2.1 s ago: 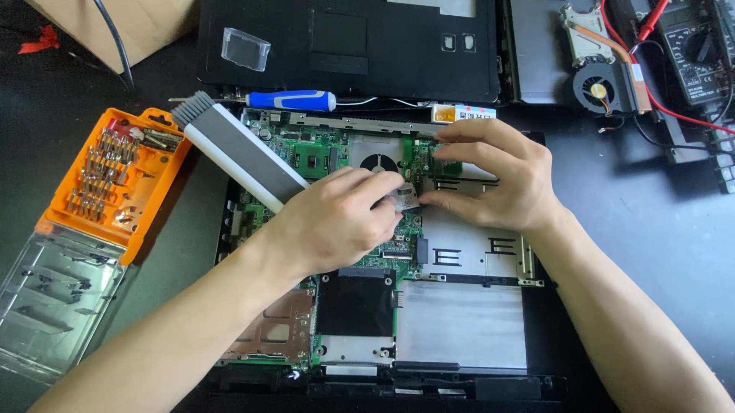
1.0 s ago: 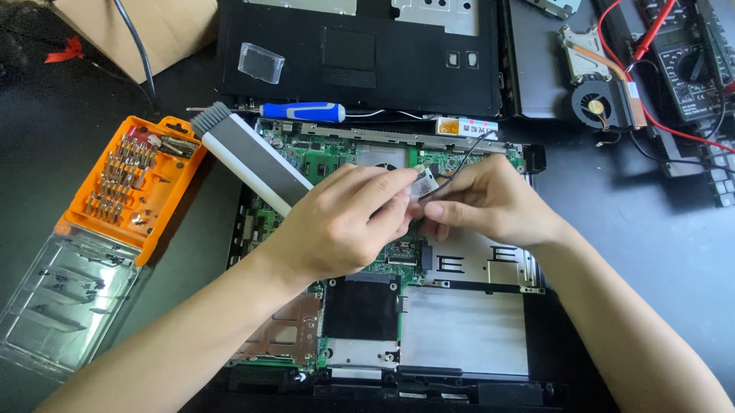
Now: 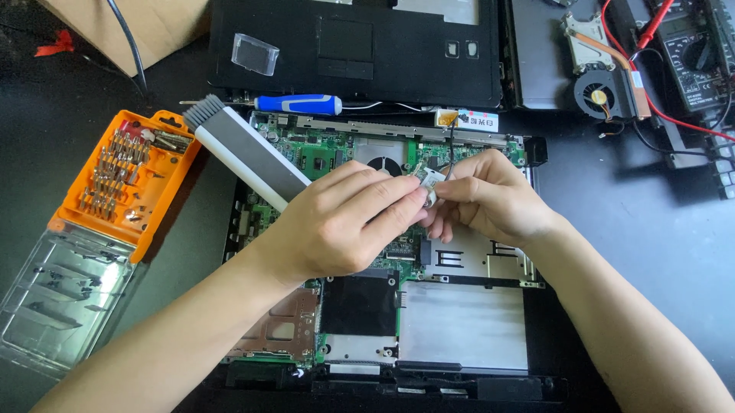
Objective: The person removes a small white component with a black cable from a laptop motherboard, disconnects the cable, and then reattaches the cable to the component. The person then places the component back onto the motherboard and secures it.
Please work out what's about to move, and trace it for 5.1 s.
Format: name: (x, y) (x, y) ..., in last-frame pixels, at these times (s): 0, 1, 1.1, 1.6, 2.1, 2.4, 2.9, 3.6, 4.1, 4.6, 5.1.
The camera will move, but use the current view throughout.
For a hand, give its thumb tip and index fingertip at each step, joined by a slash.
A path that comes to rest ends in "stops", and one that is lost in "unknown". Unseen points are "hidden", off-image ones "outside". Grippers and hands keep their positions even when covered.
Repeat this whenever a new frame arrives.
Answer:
small white circuit module with black cable: (430, 182) (434, 196) (436, 197) (471, 237) (488, 263) (489, 265) (505, 290) (477, 266) (420, 200) (400, 196) (402, 173)
left hand: (421, 206)/(423, 194) (431, 213)/(431, 206) (436, 222)/(430, 210) (458, 258)/(454, 232) (466, 277)/(468, 258) (481, 311)/(474, 261) (490, 324)/(488, 287) (471, 317)/(473, 297) (421, 232)/(422, 224) (399, 208)/(404, 209) (408, 196)/(410, 189)
right hand: (438, 186)/(428, 213) (447, 192)/(443, 226) (451, 191)/(449, 229) (475, 265)/(552, 258) (490, 271)/(505, 246) (490, 273)/(498, 243) (524, 284)/(507, 266) (511, 280)/(493, 248) (464, 186)/(480, 154) (457, 223)/(450, 193) (444, 273)/(422, 230)

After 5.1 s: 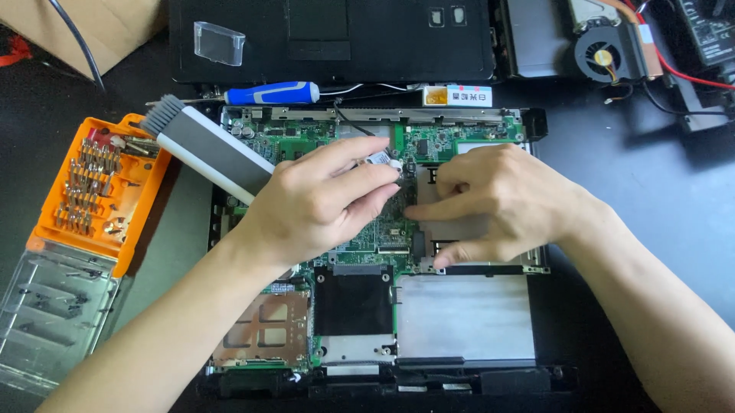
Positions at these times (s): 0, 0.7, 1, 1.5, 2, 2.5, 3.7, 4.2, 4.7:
small white circuit module with black cable: (381, 163) (388, 187) (393, 196) (410, 215) (416, 213) (420, 212) stops
left hand: (391, 187)/(391, 180) (392, 202)/(386, 205) (397, 209)/(391, 212) (407, 228)/(411, 227) (414, 232)/(419, 226) (414, 219)/(425, 224) (396, 232)/(427, 227) (402, 241)/(424, 229) (417, 238)/(427, 226)
right hand: (435, 269)/(410, 222) (573, 74)/(540, 113) (563, 75)/(536, 116) (556, 74)/(541, 126) (550, 70)/(541, 128) (544, 72)/(533, 125) (516, 96)/(523, 131) (431, 207)/(445, 196) (427, 204)/(449, 204)

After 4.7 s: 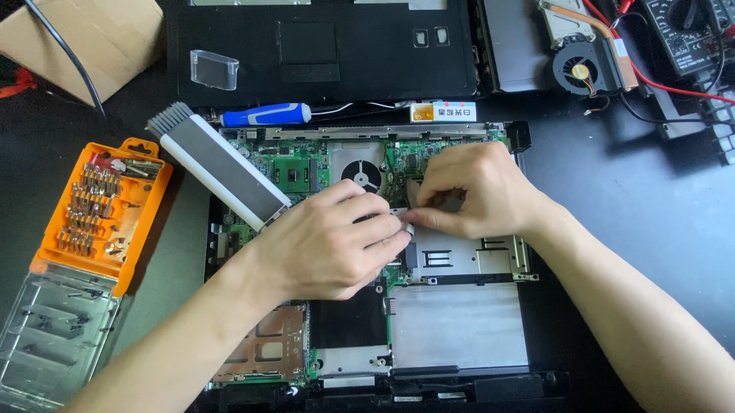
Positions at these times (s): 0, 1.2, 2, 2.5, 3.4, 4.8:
right hand: (403, 214)/(426, 214) (415, 203)/(427, 206) (410, 202)/(397, 185) (409, 201)/(408, 188) (402, 220)/(401, 199) (405, 220)/(402, 201)

